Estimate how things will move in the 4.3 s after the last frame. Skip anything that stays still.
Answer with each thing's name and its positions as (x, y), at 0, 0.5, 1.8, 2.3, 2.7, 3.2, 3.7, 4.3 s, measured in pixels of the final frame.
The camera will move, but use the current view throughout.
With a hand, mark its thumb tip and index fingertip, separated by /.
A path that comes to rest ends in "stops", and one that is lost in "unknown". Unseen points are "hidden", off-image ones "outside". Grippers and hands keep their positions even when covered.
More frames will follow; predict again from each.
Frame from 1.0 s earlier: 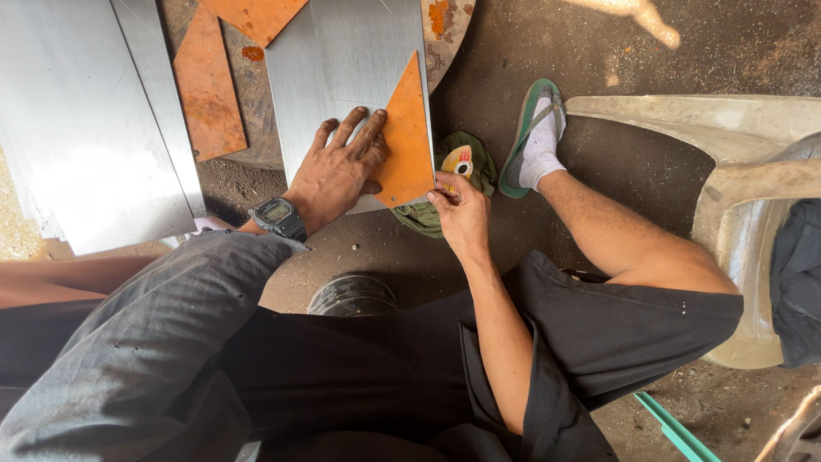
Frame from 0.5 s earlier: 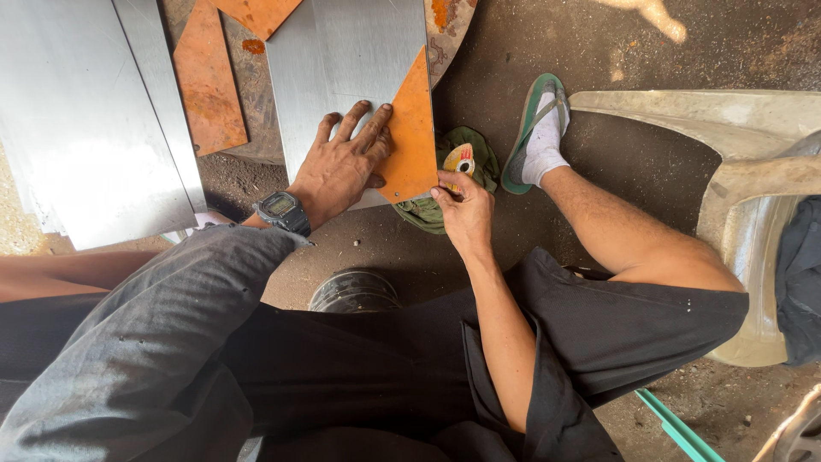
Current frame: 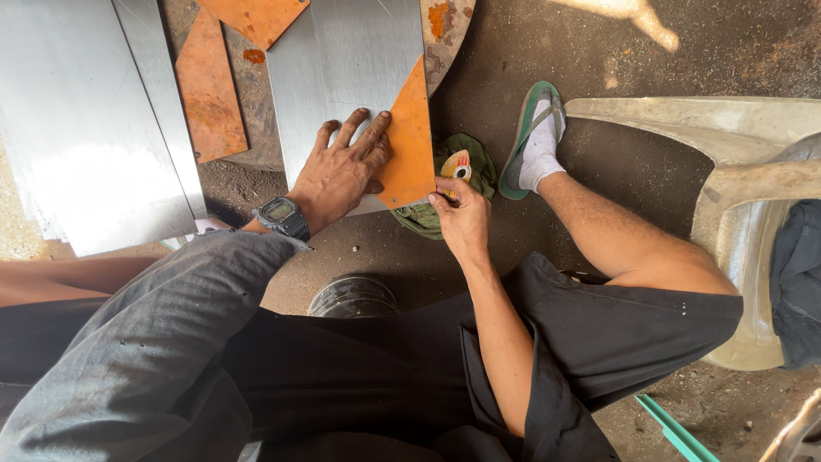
small worn cutting disc with yellow label: (457, 169) (456, 170) (458, 171) (458, 170) (458, 170) (469, 158) (427, 211) (394, 222)
left hand: (376, 195)/(381, 152) (376, 196)/(381, 152) (375, 193)/(382, 154) (375, 193)/(384, 152) (375, 194)/(383, 150) (370, 181)/(390, 147) (358, 184)/(393, 153) (356, 184)/(390, 153)
right hand: (431, 195)/(435, 180) (431, 195)/(436, 179) (433, 194)/(436, 182) (433, 195)/(437, 182) (433, 194)/(435, 183) (477, 180)/(485, 143) (458, 214)/(446, 201) (409, 222)/(415, 220)

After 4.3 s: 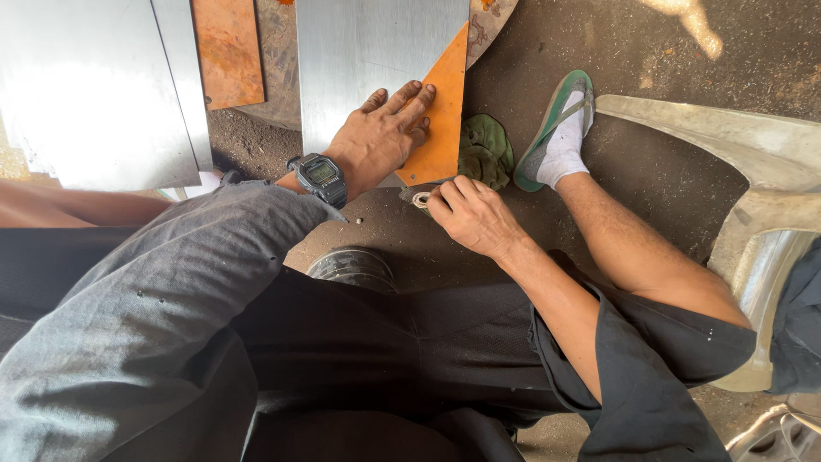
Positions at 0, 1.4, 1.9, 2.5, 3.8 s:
orange angular template plate: (439, 119) (436, 125) (436, 123) (439, 123) (442, 80)
small worn cutting disc with yellow label: (421, 199) (410, 208) (388, 179) (380, 170) (367, 143)
left hand: (386, 154)/(426, 127) (395, 142)/(421, 134) (393, 153)/(419, 143) (387, 152)/(418, 146) (428, 177)/(429, 159)
right hand: (437, 201)/(444, 200) (430, 219)/(430, 224) (400, 194)/(404, 195) (387, 182)/(390, 179) (395, 130)/(377, 128)

